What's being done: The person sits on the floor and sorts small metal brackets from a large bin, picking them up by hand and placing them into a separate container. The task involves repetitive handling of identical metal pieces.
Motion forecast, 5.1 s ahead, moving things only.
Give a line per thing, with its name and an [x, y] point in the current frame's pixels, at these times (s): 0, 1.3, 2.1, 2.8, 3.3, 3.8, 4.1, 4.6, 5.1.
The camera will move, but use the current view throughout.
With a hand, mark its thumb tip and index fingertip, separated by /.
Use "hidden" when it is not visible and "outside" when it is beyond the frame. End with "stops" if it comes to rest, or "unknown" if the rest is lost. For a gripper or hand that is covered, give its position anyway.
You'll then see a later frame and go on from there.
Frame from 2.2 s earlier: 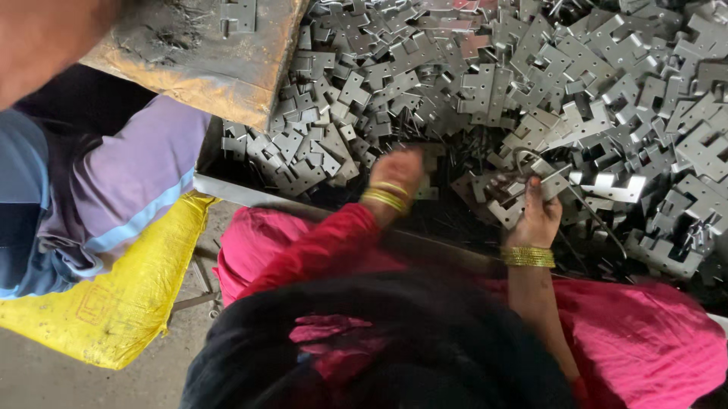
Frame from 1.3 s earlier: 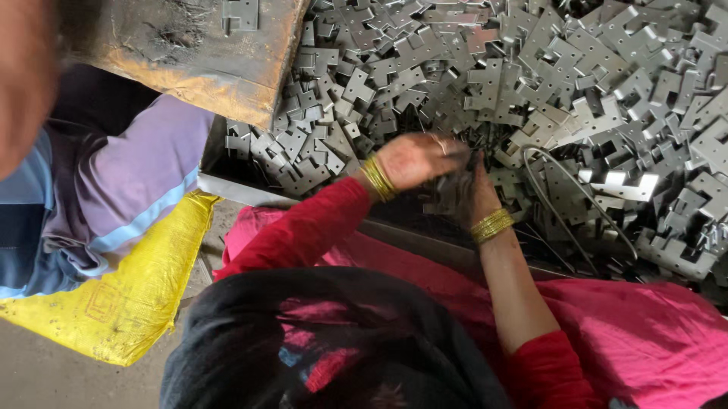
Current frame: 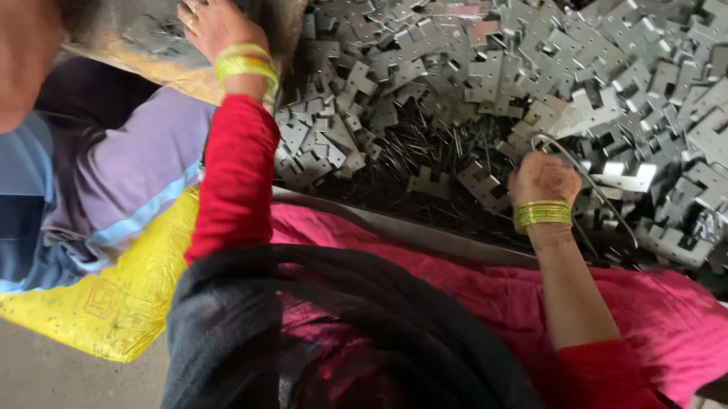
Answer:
steel hinge bracket: hidden hidden [491, 164] [422, 161] [388, 99] [255, 23] stops
steel hinge bracket: hidden hidden hidden hidden [458, 183] [469, 178] [498, 151] [537, 163] [480, 178]
left hand: [244, 23]/[224, 1] [392, 151]/[398, 140] [410, 165]/[401, 149] [414, 162]/[409, 151] [371, 114]/[369, 107] [344, 83]/[312, 49] [393, 137]/[395, 127] [442, 142]/[450, 125] [420, 153]/[423, 143]
right hand: [522, 170]/[537, 169] [444, 147]/[441, 143] [490, 153]/[489, 150] [513, 163]/[513, 169] [480, 191]/[458, 182] [471, 175]/[492, 152] [483, 152]/[482, 136] [522, 166]/[532, 155] [494, 158]/[491, 152]

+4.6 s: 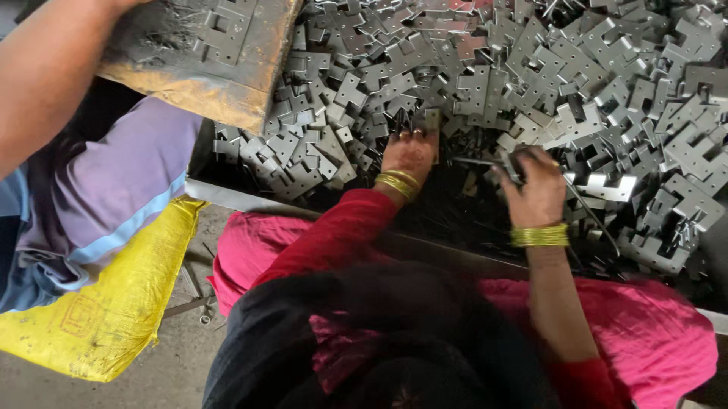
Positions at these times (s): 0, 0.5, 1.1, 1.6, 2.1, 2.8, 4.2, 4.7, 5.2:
steel hinge bracket: [510, 167] [456, 182] [433, 165] [330, 86] [212, 30] hidden hidden hidden hidden
steel hinge bracket: hidden hidden hidden hidden hidden [409, 164] [484, 203] [507, 196] [489, 201]
left hand: [418, 147]/[425, 130] [396, 159]/[399, 149] [431, 173]/[421, 158] [327, 99]/[316, 93] [396, 128]/[390, 129] [299, 157]/[297, 131] [386, 180]/[380, 175] [408, 126]/[405, 124] [422, 156]/[422, 152]
right hand: [495, 170]/[505, 158] [469, 162]/[466, 156] [446, 157]/[440, 158] [490, 178]/[477, 168] [510, 140]/[508, 138] [407, 169]/[420, 162] [469, 181]/[466, 172] [493, 179]/[492, 175] [477, 177]/[473, 175]

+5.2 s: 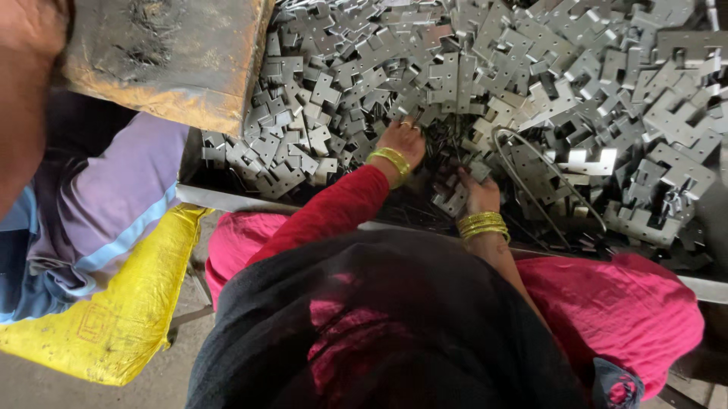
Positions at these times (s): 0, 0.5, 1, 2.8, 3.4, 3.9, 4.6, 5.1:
bent metal wire loop: [546, 185] [546, 185] [546, 185] [569, 145] [577, 160] [586, 177] stops
steel hinge bracket: [461, 187] [476, 198] [419, 175] [167, 31] [167, 31] hidden hidden hidden
steel hinge bracket: hidden hidden hidden hidden [575, 157] [467, 158] [508, 142] [411, 168]
left hand: [411, 151]/[411, 148] [408, 160]/[409, 157] [413, 171]/[394, 156] [458, 170]/[444, 167] [472, 181]/[457, 176] [381, 113]/[375, 108] [383, 135]/[379, 131] [391, 166]/[384, 157]
right hand: [465, 167]/[461, 165] [478, 170]/[475, 165] [435, 152]/[428, 156] [491, 155]/[520, 142] [614, 128]/[598, 123] [461, 168]/[471, 160] [470, 146]/[482, 135] [437, 153]/[426, 159]

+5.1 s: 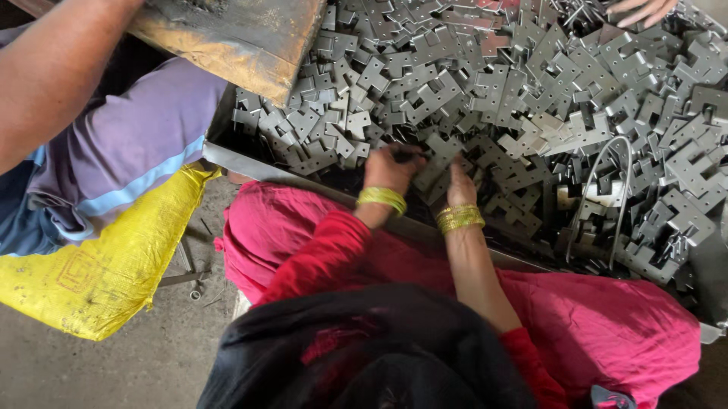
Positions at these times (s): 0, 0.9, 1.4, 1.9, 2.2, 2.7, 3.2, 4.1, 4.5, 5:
steel hinge bracket: [438, 165] [373, 139] outside [249, 4] [249, 4] [249, 4] [249, 4] hidden hidden hidden
steel hinge bracket: hidden [473, 148] [471, 159] [469, 169] [448, 170] [448, 157] [381, 148] [352, 100] [314, 49] outside
steel hinge bracket: hidden hidden hidden hidden hidden hidden hidden [456, 151] [458, 172] [438, 166]
left hand: [423, 159]/[416, 149] [361, 152]/[361, 139] [251, 15]/outside [326, 43]/[306, 15] [376, 75]/[377, 65] [435, 161]/[422, 139] [385, 156]/[372, 134] [357, 115]/[337, 89] [291, 25]/[281, 7] [370, 70]/[367, 66]
right hand: [460, 156]/[445, 160] [460, 141]/[462, 133] [439, 175]/[440, 168] [469, 153]/[463, 149] [440, 163]/[441, 156] [450, 154]/[443, 153] [434, 108]/[453, 119] [449, 156]/[454, 159] [459, 160]/[457, 154] [437, 159]/[433, 152]

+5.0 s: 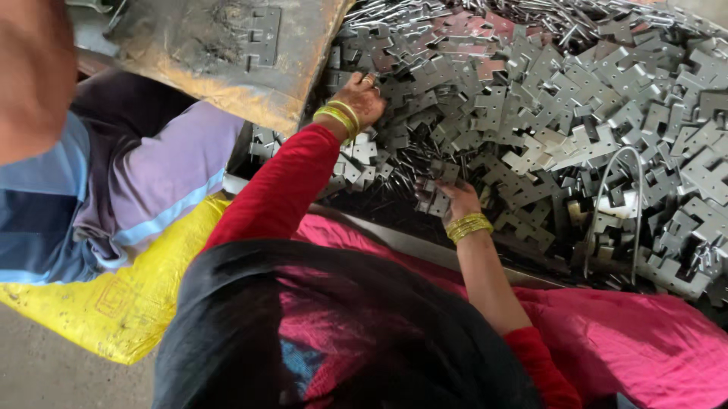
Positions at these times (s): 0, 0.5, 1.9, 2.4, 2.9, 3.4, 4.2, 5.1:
steel hinge bracket: [438, 187] [447, 183] [294, 17] [281, 23] [281, 23] hidden hidden hidden
steel hinge bracket: hidden hidden [432, 210] [489, 188] [516, 168] [554, 221] [488, 207] [435, 188]
left hand: [367, 100]/[364, 96] [432, 180]/[423, 168] [282, 23]/[267, 9] [394, 185]/[395, 166] [407, 182]/[404, 168] [489, 186]/[494, 178] [417, 152]/[416, 149] [422, 183]/[409, 162]
right hand: [437, 181]/[433, 173] [456, 170]/[445, 170] [440, 205]/[444, 196] [493, 171]/[489, 157] [517, 154]/[516, 156] [562, 205]/[560, 209] [491, 196]/[487, 189] [463, 176]/[448, 183]

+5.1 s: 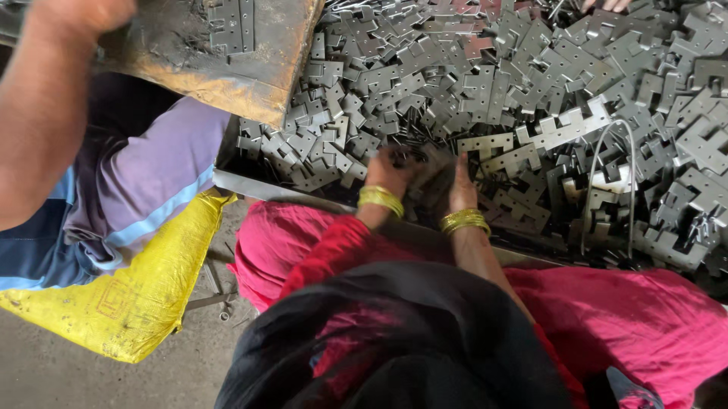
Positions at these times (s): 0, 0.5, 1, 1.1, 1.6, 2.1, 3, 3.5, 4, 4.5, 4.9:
steel hinge bracket: [432, 173] [389, 159] [370, 133] [367, 131] [311, 86] [252, 39] [252, 39] [252, 39] hidden hidden hidden
steel hinge bracket: hidden hidden [442, 198] [453, 179] [481, 167] [493, 170] [513, 175] [451, 168] [427, 160] [238, 28] [245, 46]
left hand: [419, 168]/[405, 148] [387, 174]/[375, 159] [379, 157]/[366, 148] [373, 149]/[360, 140] [264, 23]/[259, 30] [329, 129]/[315, 109] [402, 147]/[403, 146] [431, 167]/[418, 152] [418, 171]/[409, 162] [248, 40]/[226, 32] [381, 127]/[380, 119]
right hand: [460, 160]/[446, 169] [443, 171]/[459, 164] [443, 194]/[441, 180] [445, 183]/[459, 167] [481, 167]/[486, 149] [397, 170]/[407, 161] [543, 165]/[528, 166] [469, 162]/[457, 163] [483, 152]/[489, 151] [460, 153]/[473, 153] [453, 147]/[457, 143]

